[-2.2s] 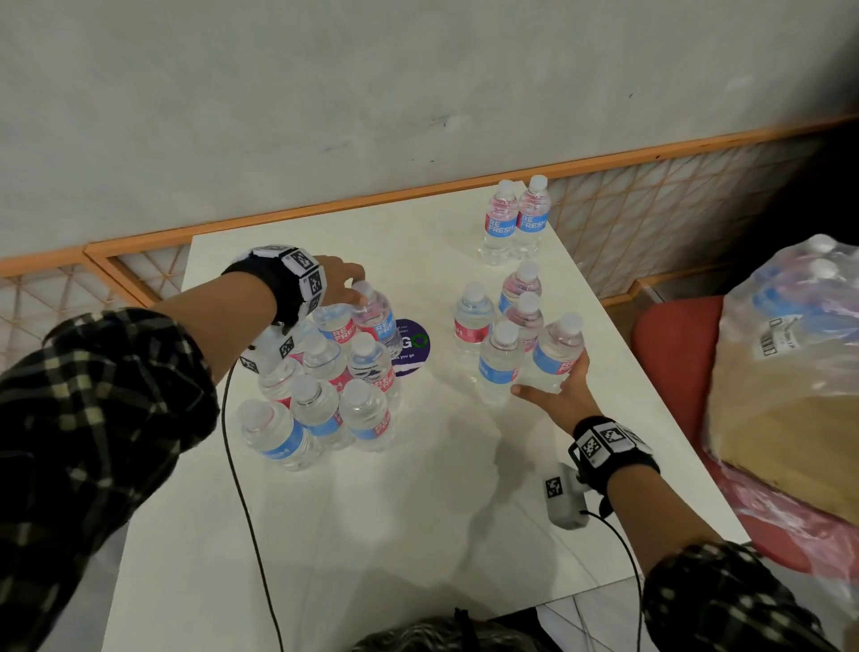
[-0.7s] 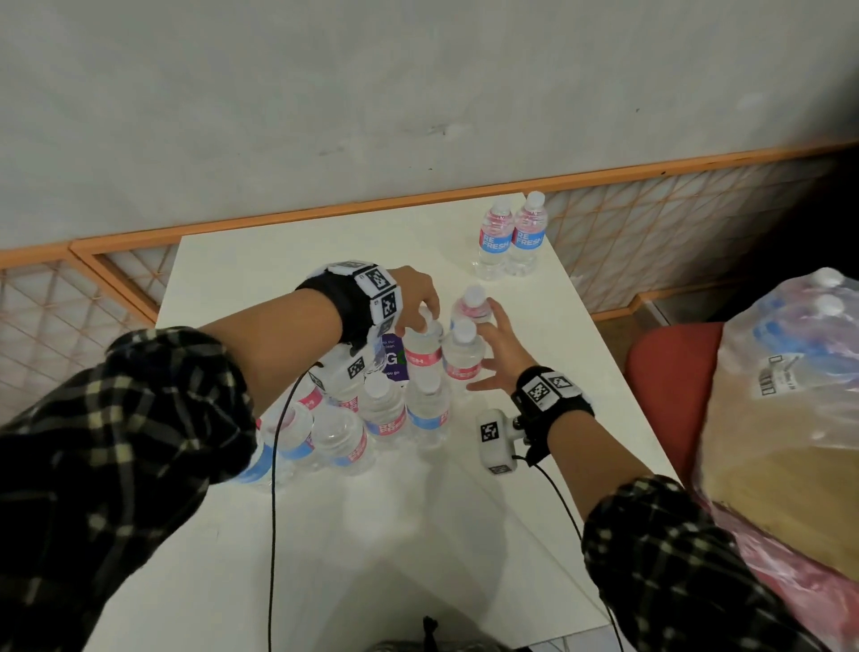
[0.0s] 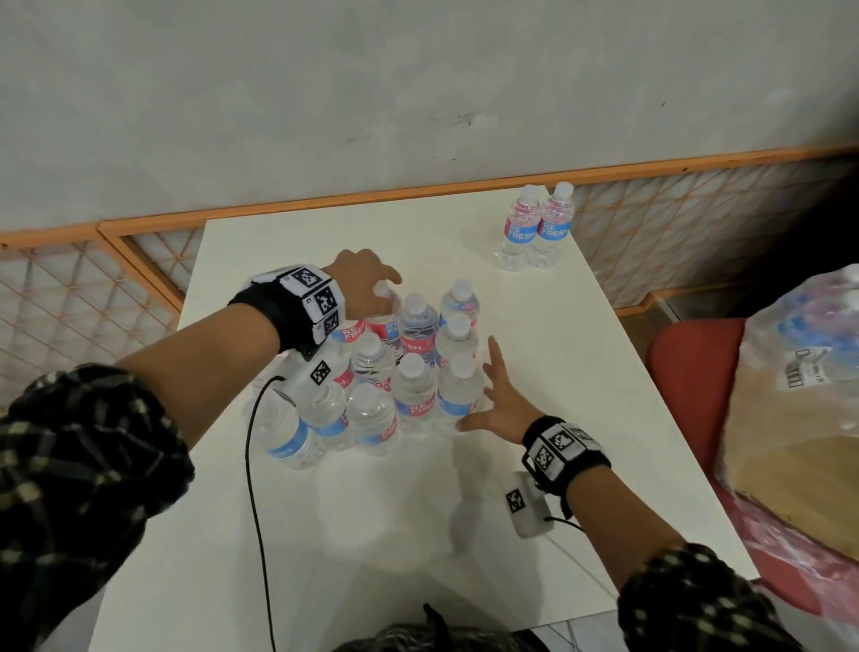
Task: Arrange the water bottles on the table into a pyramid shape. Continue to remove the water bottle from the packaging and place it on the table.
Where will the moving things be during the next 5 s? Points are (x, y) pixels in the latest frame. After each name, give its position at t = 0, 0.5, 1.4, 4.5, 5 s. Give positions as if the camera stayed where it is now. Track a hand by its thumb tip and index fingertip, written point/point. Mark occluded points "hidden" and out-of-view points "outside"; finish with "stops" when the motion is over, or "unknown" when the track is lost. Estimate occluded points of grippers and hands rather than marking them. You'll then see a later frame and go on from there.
small water bottle: (459, 390) (431, 380) (412, 415) hidden hidden
small water bottle: (415, 391) (388, 391) (376, 380) stops
small water bottle: (456, 343) (442, 337) (410, 357) hidden hidden
small water bottle: (384, 315) (369, 307) (367, 296) hidden hidden
clear plastic bottle packaging: (801, 403) (801, 403) (801, 403) outside outside
left hand: (394, 303)/(398, 277) (352, 308)/(374, 272) (353, 309)/(374, 273) (798, 389)/(831, 377) (837, 408)/(822, 386)
right hand: (457, 428)/(487, 341) (420, 418)/(458, 332) (427, 385)/(456, 330) outside (844, 386)/(832, 390)

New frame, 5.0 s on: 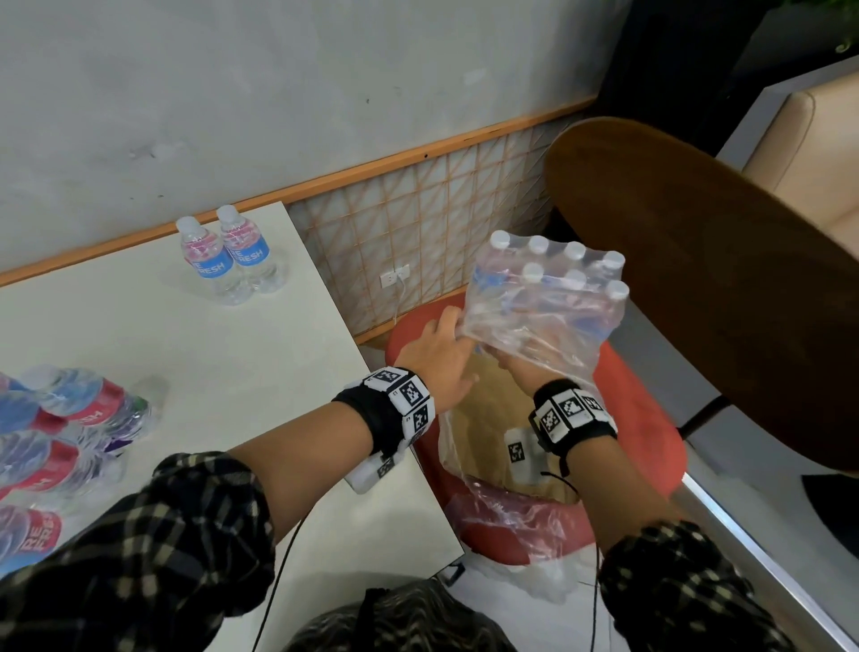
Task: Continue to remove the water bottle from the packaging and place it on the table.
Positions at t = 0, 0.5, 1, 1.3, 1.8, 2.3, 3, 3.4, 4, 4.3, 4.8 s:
small water bottle: hidden hidden hidden (463, 392) (465, 378) (480, 382) (423, 450) (286, 434) (237, 427) (248, 429) (247, 416)
small water bottle: hidden hidden hidden hidden (521, 406) (518, 420) (519, 428) (405, 447) (280, 425) (289, 423) (298, 412)
clear plastic bottle packaging: (534, 343) (534, 347) (534, 351) (530, 352) (531, 356) (529, 365) stops

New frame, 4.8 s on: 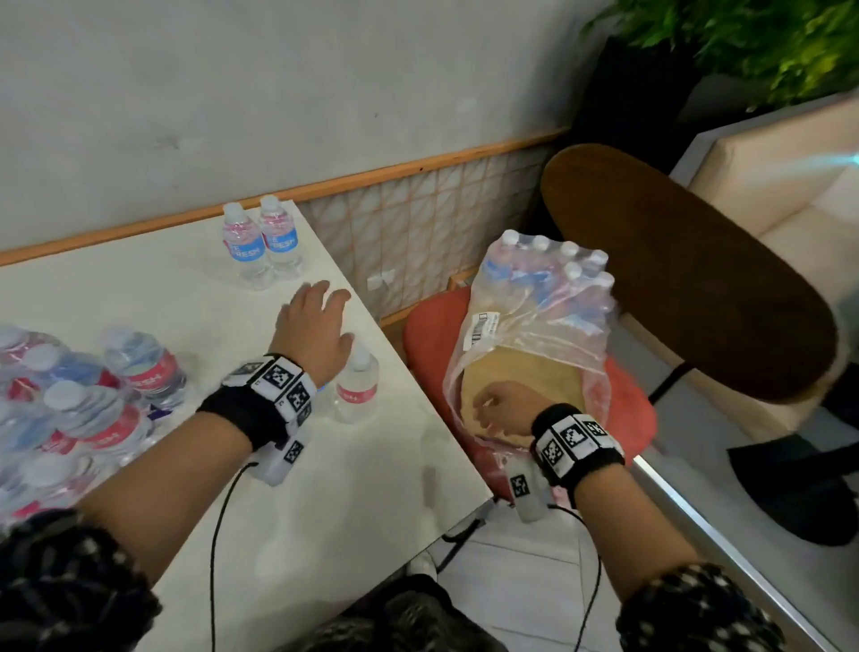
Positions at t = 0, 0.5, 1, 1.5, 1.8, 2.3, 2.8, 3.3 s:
small water bottle: hidden hidden (528, 300) (526, 338) (524, 341) (521, 346) (520, 359) (388, 443)
small water bottle: hidden hidden hidden hidden hidden hidden (553, 365) (456, 423)
clear plastic bottle packaging: (537, 339) (539, 327) (541, 316) (545, 318) (546, 318) (536, 330) (541, 335) (541, 335)
left hand: (348, 334)/(343, 296) (492, 359)/(503, 343) (510, 325)/(517, 312) (547, 351)/(517, 336) (547, 334)/(525, 330) (540, 342)/(527, 337) (542, 360)/(532, 348) (416, 456)/(413, 421)
right hand: (478, 415)/(472, 415) (547, 327)/(543, 319) (547, 357)/(542, 333) (531, 327)/(521, 332) (549, 337)/(560, 329) (558, 379)/(571, 367) (524, 373)/(528, 367) (436, 461)/(445, 420)

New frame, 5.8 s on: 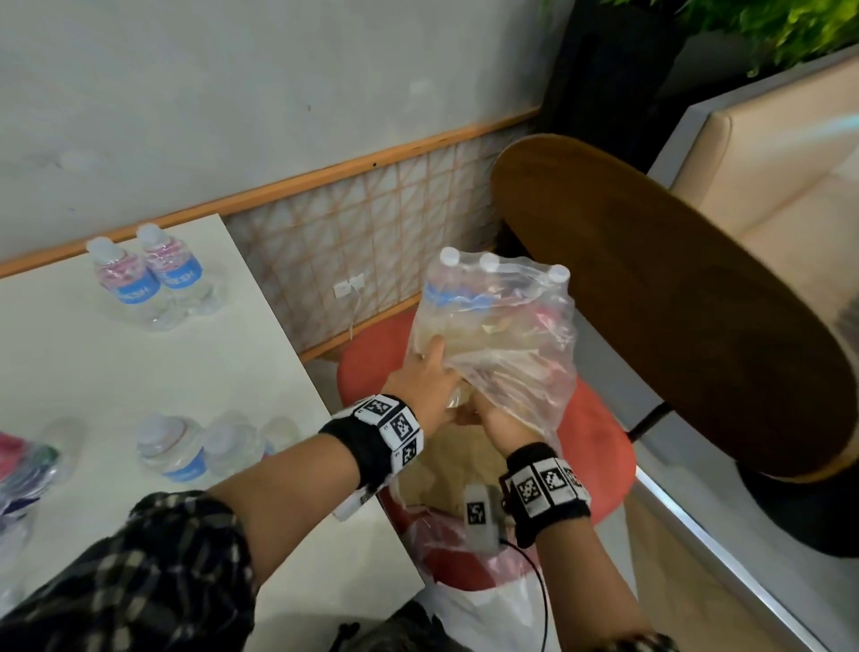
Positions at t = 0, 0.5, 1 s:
small water bottle: (459, 394) (436, 392) (447, 394)
left hand: (463, 411)/(452, 381) (415, 407)/(437, 381) (402, 432)/(417, 407)

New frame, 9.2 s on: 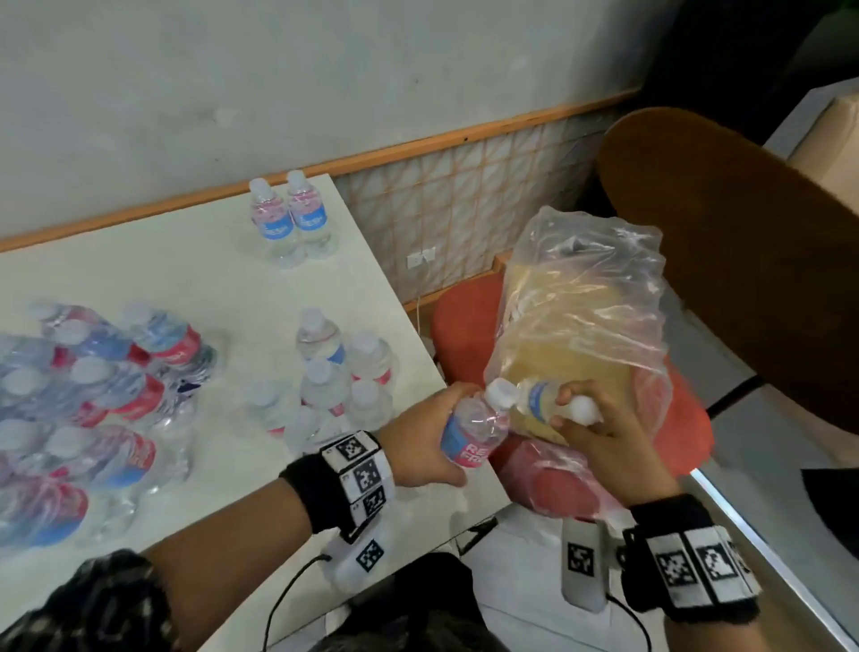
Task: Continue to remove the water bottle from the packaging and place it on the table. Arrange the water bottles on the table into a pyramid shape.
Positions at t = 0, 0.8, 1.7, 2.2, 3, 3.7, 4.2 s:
small water bottle: (319, 340) (319, 340) (319, 340) (269, 328) (219, 352) (193, 343) (193, 343)
small water bottle: (369, 359) (369, 359) (369, 359) (314, 354) (268, 325) (244, 333) (241, 337)
small water bottle: (325, 386) (325, 386) (309, 393) (268, 376) (180, 373) stops
small water bottle: (368, 405) (368, 405) (351, 419) (309, 402) (221, 424) (216, 430) (216, 430)
small water bottle: (476, 426) (309, 482) (300, 462) (275, 441) hidden hidden (105, 534)
small water bottle: (553, 403) (416, 420) (397, 391) (310, 457) (220, 483) (205, 502) (205, 502)
left hand: (473, 484)/(483, 404) (306, 519)/(303, 469) (314, 426)/(292, 346) (268, 464)/(250, 364) (180, 500)/(158, 407) (177, 529)/(196, 440) outside
right hand: (550, 426)/(558, 410) (394, 470)/(409, 397) (392, 356)/(389, 352) (327, 357)/(279, 376) (236, 382)/(252, 375) (244, 332)/(262, 315) (245, 438)/(247, 415)

